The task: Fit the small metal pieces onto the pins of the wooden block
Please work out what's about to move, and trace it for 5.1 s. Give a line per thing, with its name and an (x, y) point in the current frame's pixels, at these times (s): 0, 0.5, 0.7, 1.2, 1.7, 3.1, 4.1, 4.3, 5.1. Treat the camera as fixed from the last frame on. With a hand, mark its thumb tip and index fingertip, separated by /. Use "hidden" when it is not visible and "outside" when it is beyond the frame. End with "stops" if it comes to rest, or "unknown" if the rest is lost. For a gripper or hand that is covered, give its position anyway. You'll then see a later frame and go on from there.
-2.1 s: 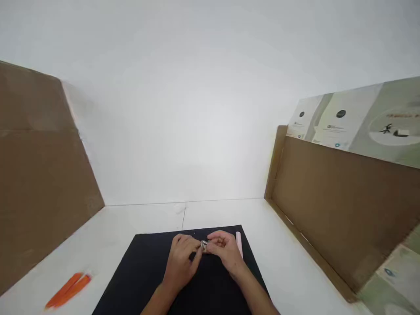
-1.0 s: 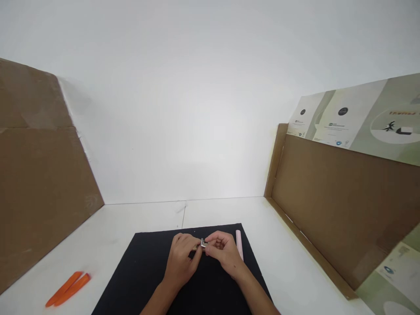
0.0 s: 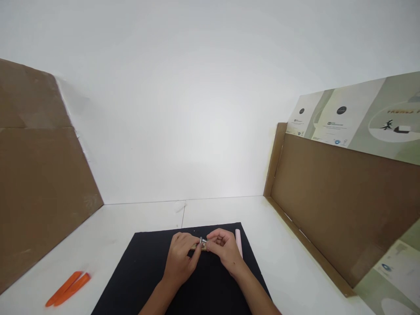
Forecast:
thin silver metal rod: (205, 241) (209, 233) (209, 234) (205, 243) (210, 233) (206, 241) (206, 242) (205, 244) (213, 229)
small metal piece: (201, 241) (204, 242) (201, 241) (202, 241) (203, 242) (201, 240) (202, 241) (202, 241) (191, 238)
left hand: (198, 242)/(201, 245) (201, 244)/(203, 248) (199, 243)/(202, 245) (199, 244)/(202, 246) (200, 245)/(203, 249) (199, 243)/(201, 245) (199, 243)/(202, 246) (199, 244)/(202, 246) (190, 238)/(190, 240)
right hand: (205, 243)/(208, 239) (208, 235)/(211, 234) (209, 235)/(212, 234) (205, 247)/(208, 246) (209, 235)/(212, 235) (207, 244)/(209, 243) (206, 244)/(209, 244) (205, 246)/(208, 246) (213, 231)/(215, 232)

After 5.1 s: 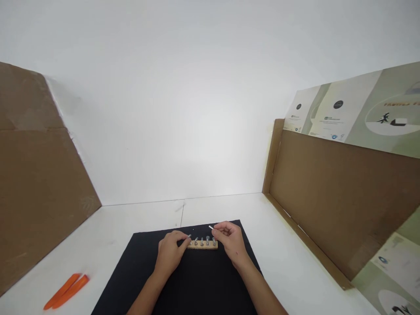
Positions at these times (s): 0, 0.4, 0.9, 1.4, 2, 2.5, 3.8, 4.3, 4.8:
thin silver metal rod: (211, 227) (211, 228) (211, 227) (212, 228) (211, 227) (219, 223) (213, 226) stops
left hand: (189, 236)/(189, 238) (191, 239)/(192, 240) (189, 241)/(190, 232) (198, 256)/(195, 244) (196, 247)/(196, 237) (199, 244)/(197, 234) (203, 239)/(196, 229) (198, 236)/(197, 234) (198, 237)/(197, 236)
right hand: (211, 229)/(214, 230) (211, 230)/(213, 230) (212, 229)/(214, 229) (211, 231)/(214, 229) (212, 231)/(214, 229) (221, 224)/(221, 223) (215, 228)/(216, 228) stops

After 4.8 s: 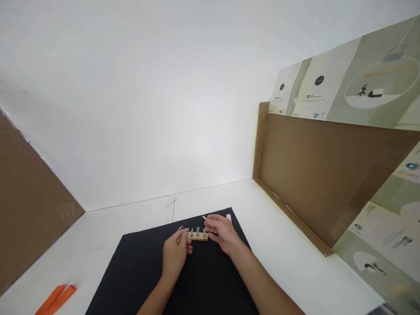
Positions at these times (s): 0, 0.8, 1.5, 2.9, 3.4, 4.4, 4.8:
thin silver metal rod: (205, 217) (206, 215) (194, 228) stops
right hand: (206, 219)/(208, 218) (206, 217)/(208, 216) (195, 233)/(199, 229) (196, 230)/(200, 229) (195, 235)/(199, 233) (197, 230)/(202, 229) (196, 233)/(200, 231)

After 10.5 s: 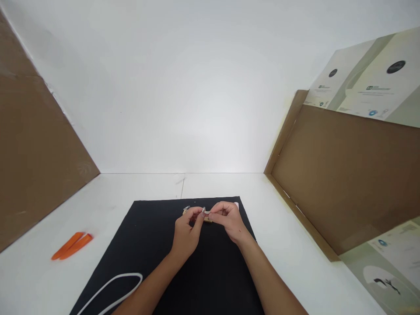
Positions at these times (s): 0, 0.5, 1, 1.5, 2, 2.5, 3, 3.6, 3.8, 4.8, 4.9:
thin silver metal rod: (207, 212) (209, 206) (207, 212) (207, 208) (208, 205) stops
small metal piece: (203, 211) (206, 212) (204, 210) (205, 211) (205, 211) (195, 207) (194, 209) (194, 211) (194, 211) hidden hidden
left hand: (204, 213)/(207, 210) (206, 214)/(208, 213) (204, 213)/(207, 210) (205, 213)/(208, 213) (204, 213)/(208, 213) (195, 207)/(197, 208) (192, 211)/(193, 212) (193, 216)/(190, 223) (197, 219)/(197, 223) (198, 215)/(199, 220) (199, 212)/(200, 217)
right hand: (209, 216)/(212, 214) (209, 209)/(213, 208) (209, 216)/(212, 215) (208, 211)/(212, 210) (209, 209)/(212, 208) stops

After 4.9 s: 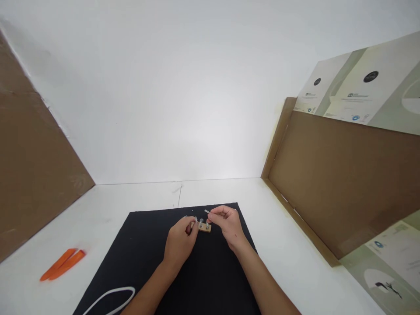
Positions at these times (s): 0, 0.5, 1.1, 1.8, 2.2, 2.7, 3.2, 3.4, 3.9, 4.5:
thin silver metal rod: (207, 212) (203, 219) (202, 218) (204, 216) (203, 222) (204, 216) (201, 223) (204, 217) (201, 224) (202, 221)
left hand: (196, 221)/(197, 226) (200, 220)/(200, 220) (201, 223)/(202, 220) (201, 224)/(205, 218) (199, 222)/(202, 217) (201, 224)/(207, 221) (198, 223)/(202, 218) stops
right hand: (208, 214)/(211, 214) (204, 221)/(207, 219) (203, 222)/(206, 220) (205, 219)/(208, 218) (205, 226)/(207, 224) (205, 219)/(208, 217) (204, 226)/(206, 225) (205, 221)/(208, 219) (204, 227)/(205, 225) (204, 225)/(206, 223)

